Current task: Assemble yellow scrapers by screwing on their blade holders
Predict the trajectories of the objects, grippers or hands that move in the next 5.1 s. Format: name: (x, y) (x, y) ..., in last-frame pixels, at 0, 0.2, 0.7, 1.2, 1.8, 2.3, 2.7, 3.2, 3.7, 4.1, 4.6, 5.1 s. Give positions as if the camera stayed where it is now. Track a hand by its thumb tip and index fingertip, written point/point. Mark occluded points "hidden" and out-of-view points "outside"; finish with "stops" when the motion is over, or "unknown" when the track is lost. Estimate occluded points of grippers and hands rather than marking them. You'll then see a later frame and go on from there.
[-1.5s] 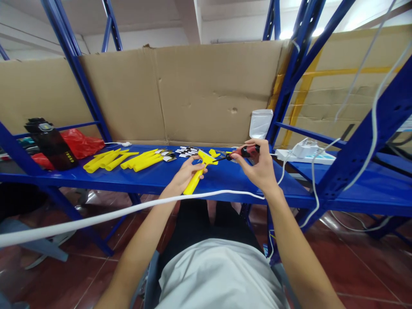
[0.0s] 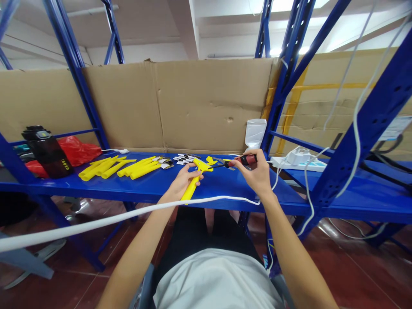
red and black screwdriver: (239, 161) (260, 150) (282, 146) (241, 158) (236, 160) (233, 163) (231, 163) (235, 163) (233, 161) (231, 163) (236, 162) (236, 160)
right hand: (231, 160)/(244, 154) (262, 145)/(275, 145) (295, 142)/(303, 145) (236, 160)/(254, 153) (229, 163)/(244, 155) (226, 168)/(240, 158) (226, 170)/(238, 160) (228, 169)/(242, 157) (229, 168)/(240, 153) (228, 168)/(238, 156) (231, 166)/(242, 154) (235, 164)/(244, 152)

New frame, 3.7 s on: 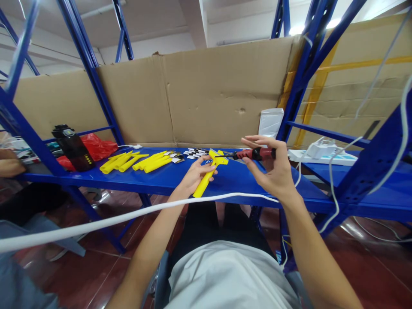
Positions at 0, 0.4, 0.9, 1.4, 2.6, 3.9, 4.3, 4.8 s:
right hand: (242, 161)/(254, 146) (241, 162)/(252, 149) (244, 159)/(257, 146) (248, 158)/(259, 144) (242, 159)/(260, 144) (237, 163)/(250, 150) (234, 161)/(250, 150) (234, 160)/(254, 151)

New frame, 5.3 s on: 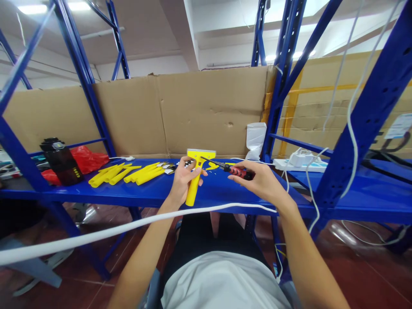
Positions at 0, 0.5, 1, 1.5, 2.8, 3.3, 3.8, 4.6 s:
red and black screwdriver: (236, 171) (247, 163) (266, 156) (268, 154) (269, 155) (279, 153) (277, 153) (289, 152)
yellow scraper: (196, 176) (192, 173) (218, 167) (194, 160) (227, 167) (240, 171) stops
black and white packaging card: hidden hidden hidden hidden hidden hidden (192, 164) (204, 170)
left hand: (205, 169)/(193, 159) (197, 169)/(187, 157) (221, 179)/(215, 169) (193, 162)/(204, 159) (212, 164)/(210, 165) (200, 164)/(194, 161) (197, 161)/(196, 160) (202, 168)/(201, 168)
right hand: (229, 177)/(232, 171) (229, 169)/(241, 167) (242, 155)/(258, 159) (252, 150)/(260, 158) (245, 157)/(261, 158) (256, 154)/(270, 155) (254, 154)/(268, 156) (261, 152)/(276, 154)

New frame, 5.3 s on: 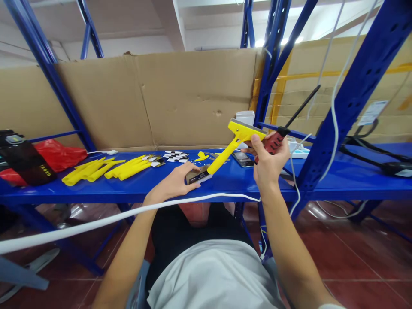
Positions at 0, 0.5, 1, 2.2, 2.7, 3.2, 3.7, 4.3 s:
red and black screwdriver: (276, 141) (277, 142) (306, 148) (263, 140) (245, 145) (239, 145) (243, 146) (247, 146)
yellow scraper: (227, 151) (225, 150) (235, 147) (219, 161) (208, 170) (199, 174) (196, 172) (201, 165)
black and white packaging card: (197, 176) (204, 173) (206, 167) (215, 158) (212, 150) (207, 150) (201, 151) (210, 150)
left hand: (200, 185)/(201, 173) (196, 172)/(200, 174) (201, 172)/(202, 166) (198, 165)/(206, 155) (214, 166)/(215, 164) (210, 160)/(207, 166) (200, 157)/(200, 168) (209, 166)/(190, 149)
right hand: (251, 135)/(265, 139) (251, 137)/(265, 141) (272, 137)/(285, 143) (237, 143)/(249, 135) (221, 151)/(232, 145) (224, 145)/(222, 145) (220, 152)/(231, 155) (221, 149)/(236, 151)

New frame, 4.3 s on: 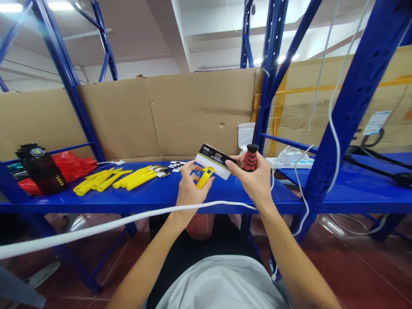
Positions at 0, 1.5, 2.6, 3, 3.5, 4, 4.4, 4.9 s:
red and black screwdriver: (250, 158) (243, 158) (237, 160) (202, 151) (181, 154) (185, 145) (189, 136) (234, 166)
yellow scraper: (206, 176) (208, 199) (125, 177) hidden hidden hidden hidden (122, 177)
black and white packaging card: (214, 161) (214, 169) (137, 167) (128, 170) stops
yellow scraper: hidden hidden hidden hidden (129, 160) (143, 153) (148, 156) (181, 176)
black and white packaging card: hidden hidden hidden hidden hidden hidden (179, 145) (203, 171)
left hand: (213, 177)/(195, 160) (216, 178)/(219, 187) (144, 166)/(136, 169) (141, 173)/(129, 176) (132, 160)/(127, 163) (148, 156)/(140, 156) (155, 152)/(154, 157) (202, 167)/(196, 164)
right hand: (225, 161)/(240, 162) (220, 165)/(235, 165) (220, 164)/(229, 168) (194, 162)/(203, 160) (177, 162)/(180, 159) unknown

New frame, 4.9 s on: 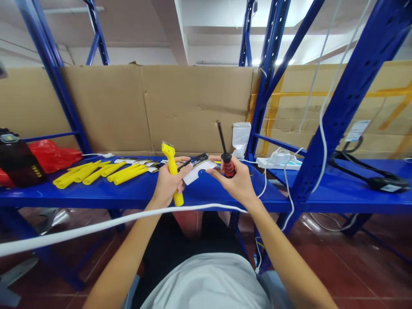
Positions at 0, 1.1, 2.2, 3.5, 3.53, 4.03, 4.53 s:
red and black screwdriver: (227, 164) (230, 167) (221, 168) (236, 158) (236, 158) (213, 168) (221, 162)
yellow scraper: (173, 172) (166, 167) (187, 170) (211, 186) (212, 186) (202, 187) (212, 182)
black and white packaging card: (196, 167) (201, 162) (194, 175) (205, 164) (205, 164) (192, 158) (202, 157)
left hand: (195, 163)/(189, 160) (164, 147)/(171, 149) (189, 162)/(190, 159) (196, 168)/(197, 158) (197, 169)/(197, 157) (188, 161)/(184, 154) (184, 156)/(192, 154)
right hand: (207, 168)/(212, 161) (211, 172)/(220, 172) (202, 178)/(217, 176) (214, 162)/(227, 166) (214, 162)/(227, 166) (207, 168)/(204, 173) (201, 170)/(215, 168)

